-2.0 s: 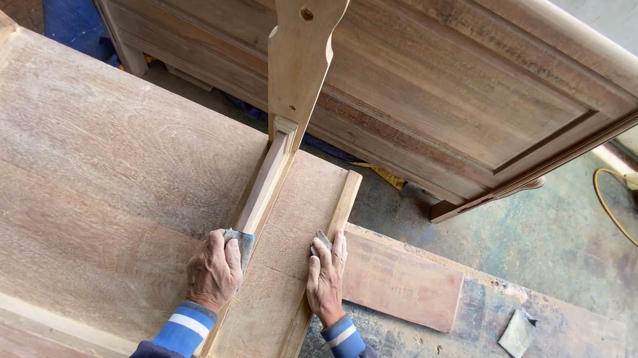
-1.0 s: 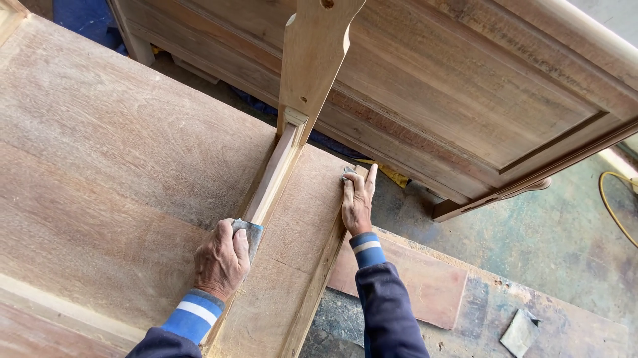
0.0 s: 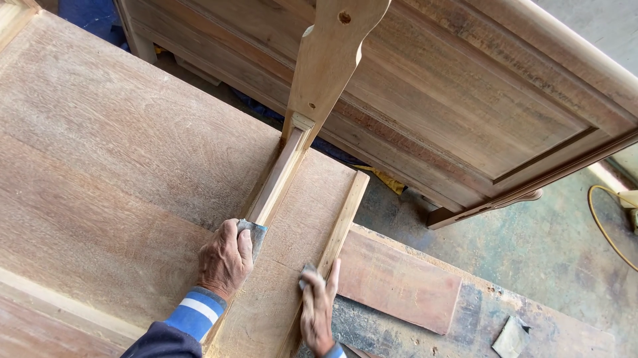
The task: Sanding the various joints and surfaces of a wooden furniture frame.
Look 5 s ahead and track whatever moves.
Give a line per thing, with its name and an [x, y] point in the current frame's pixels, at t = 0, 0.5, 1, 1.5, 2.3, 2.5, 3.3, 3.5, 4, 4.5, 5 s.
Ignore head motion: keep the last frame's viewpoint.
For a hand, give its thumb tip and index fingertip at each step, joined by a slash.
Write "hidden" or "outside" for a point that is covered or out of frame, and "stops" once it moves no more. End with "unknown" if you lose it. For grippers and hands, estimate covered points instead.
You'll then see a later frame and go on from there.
folded grey sandpaper: [307, 275] [323, 241] [336, 213] [347, 179] [346, 177] [307, 259] [295, 315] [333, 236] [289, 339] [307, 281] [317, 256]
left hand: [247, 231]/[240, 226] [246, 233]/[239, 228] [247, 232]/[240, 227] [247, 231]/[240, 226] [253, 232]/[241, 224] [255, 232]/[241, 224] [259, 236]/[243, 233] stops
right hand: [309, 284]/[310, 269] [331, 233]/[358, 218] [339, 212]/[368, 199] [351, 177]/[379, 166] [349, 177]/[374, 164] [313, 257]/[339, 236] [297, 305]/[332, 283] [331, 236]/[368, 221] [285, 333]/[323, 305] [311, 276]/[340, 256] [318, 256]/[345, 235]

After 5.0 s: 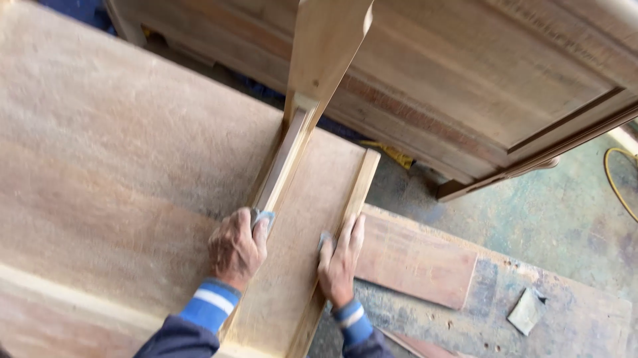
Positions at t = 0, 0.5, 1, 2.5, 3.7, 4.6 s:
folded blue-grey sandpaper: [263, 219] [265, 224] [269, 217] outside outside outside
folded grey sandpaper: [325, 241] [334, 234] [314, 283] [353, 286] outside outside
left hand: [265, 221]/[250, 218] [269, 224]/[252, 223] [271, 218]/[255, 218] outside outside outside
right hand: [327, 241]/[353, 218] [332, 235]/[369, 215] [314, 275]/[351, 255] [354, 274]/[345, 253] outside outside

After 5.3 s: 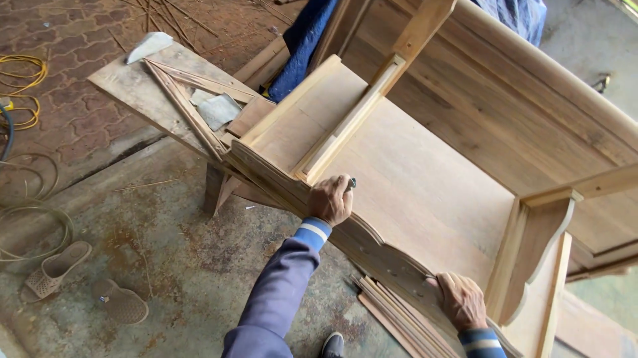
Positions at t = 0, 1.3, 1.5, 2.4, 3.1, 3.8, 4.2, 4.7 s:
folded blue-grey sandpaper: [350, 184] [357, 188] [359, 190] [444, 251] [434, 240] [432, 244] stops
folded grey sandpaper: [433, 284] [431, 269] [414, 267] [454, 301] [462, 299] [527, 337] [510, 326] [485, 316]
left hand: [348, 185]/[347, 181] [361, 189]/[356, 187] [361, 191]/[358, 188] [441, 243]/[436, 243] [432, 242]/[425, 240] stops
right hand: [428, 282]/[438, 282] [424, 269]/[435, 278] [408, 262]/[418, 273] [454, 301]/[464, 305] [465, 304]/[473, 308] [524, 338]/[529, 339] [508, 332]/[503, 317] [485, 320]/[480, 311]

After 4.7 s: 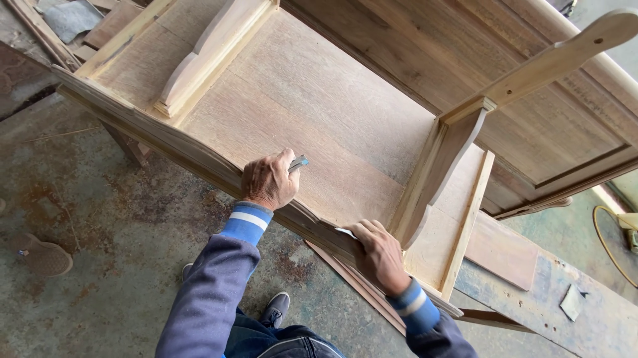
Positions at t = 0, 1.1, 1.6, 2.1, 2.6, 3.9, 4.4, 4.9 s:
folded blue-grey sandpaper: [298, 164] [297, 164] [300, 166] [286, 146] [253, 133] [166, 82] [147, 82] [143, 81]
folded grey sandpaper: [346, 233] [390, 265] [370, 246] [320, 218] [259, 182] [192, 137] [185, 134] [170, 129]
left hand: [294, 164]/[288, 163] [295, 164]/[289, 164] [296, 163]/[290, 169] [288, 148]/[281, 150] [249, 132]/[244, 132] [168, 81]/[167, 83] [147, 85]/[140, 80] [143, 84]/[134, 72]
right hand: [345, 237]/[341, 228] [381, 261]/[379, 251] [363, 247]/[359, 236] [329, 220]/[320, 208] [272, 184]/[267, 179] [199, 139]/[195, 132] [185, 132]/[184, 131] [167, 125]/[173, 132]

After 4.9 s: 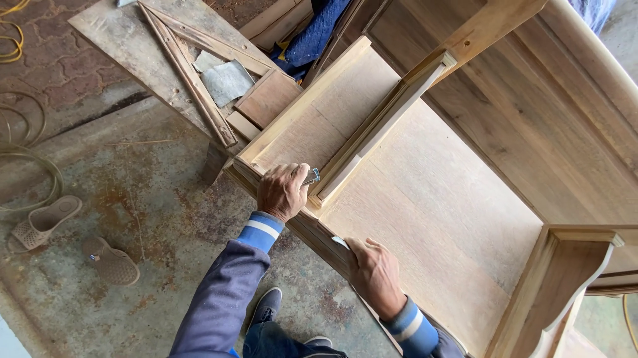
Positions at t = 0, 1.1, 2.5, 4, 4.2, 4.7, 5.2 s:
folded blue-grey sandpaper: [311, 177] [317, 172] [385, 211] [477, 274] [502, 310] [511, 321] [509, 307]
folded grey sandpaper: [341, 243] [411, 303] [437, 320] outside [502, 357] outside outside
left hand: [308, 179]/[305, 168] [314, 172]/[313, 166] [393, 214]/[384, 211] [482, 277]/[477, 270] [508, 313]/[502, 305] [514, 324]/[508, 318] [515, 312]/[505, 304]
right hand: [342, 241]/[341, 244] [404, 296]/[399, 289] [439, 325]/[439, 311] outside outside/[509, 354] outside outside

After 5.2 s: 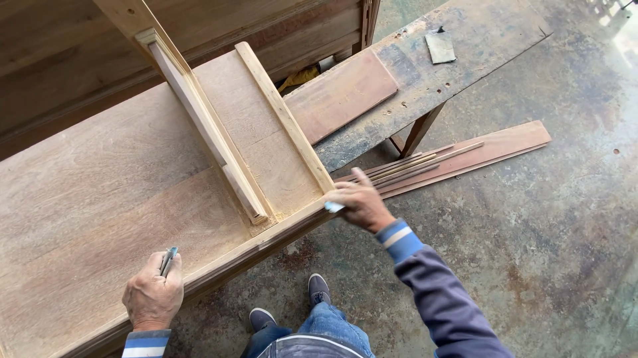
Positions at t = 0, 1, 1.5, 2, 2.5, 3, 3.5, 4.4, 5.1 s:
folded blue-grey sandpaper: [168, 261] [187, 273] [179, 276] [176, 276] [172, 277] [170, 277] [170, 279] [171, 271] [171, 278]
folded grey sandpaper: [334, 206] [333, 189] [323, 198] [300, 207] [300, 206] [328, 189] [333, 190] [338, 196] [305, 202]
left hand: [174, 258]/[171, 258] [200, 264]/[196, 268] [193, 269]/[186, 271] [190, 269]/[181, 270] [187, 271]/[180, 271] [186, 271]/[177, 272] [185, 271]/[176, 273] [187, 265]/[180, 266] [184, 268]/[175, 268]
right hand: [332, 207]/[326, 198] [344, 185]/[346, 189] [333, 195]/[333, 199] [322, 196]/[325, 195] [317, 196]/[322, 195] [330, 185]/[331, 183] [344, 185]/[344, 188] [349, 192]/[352, 194] [322, 189]/[325, 189]

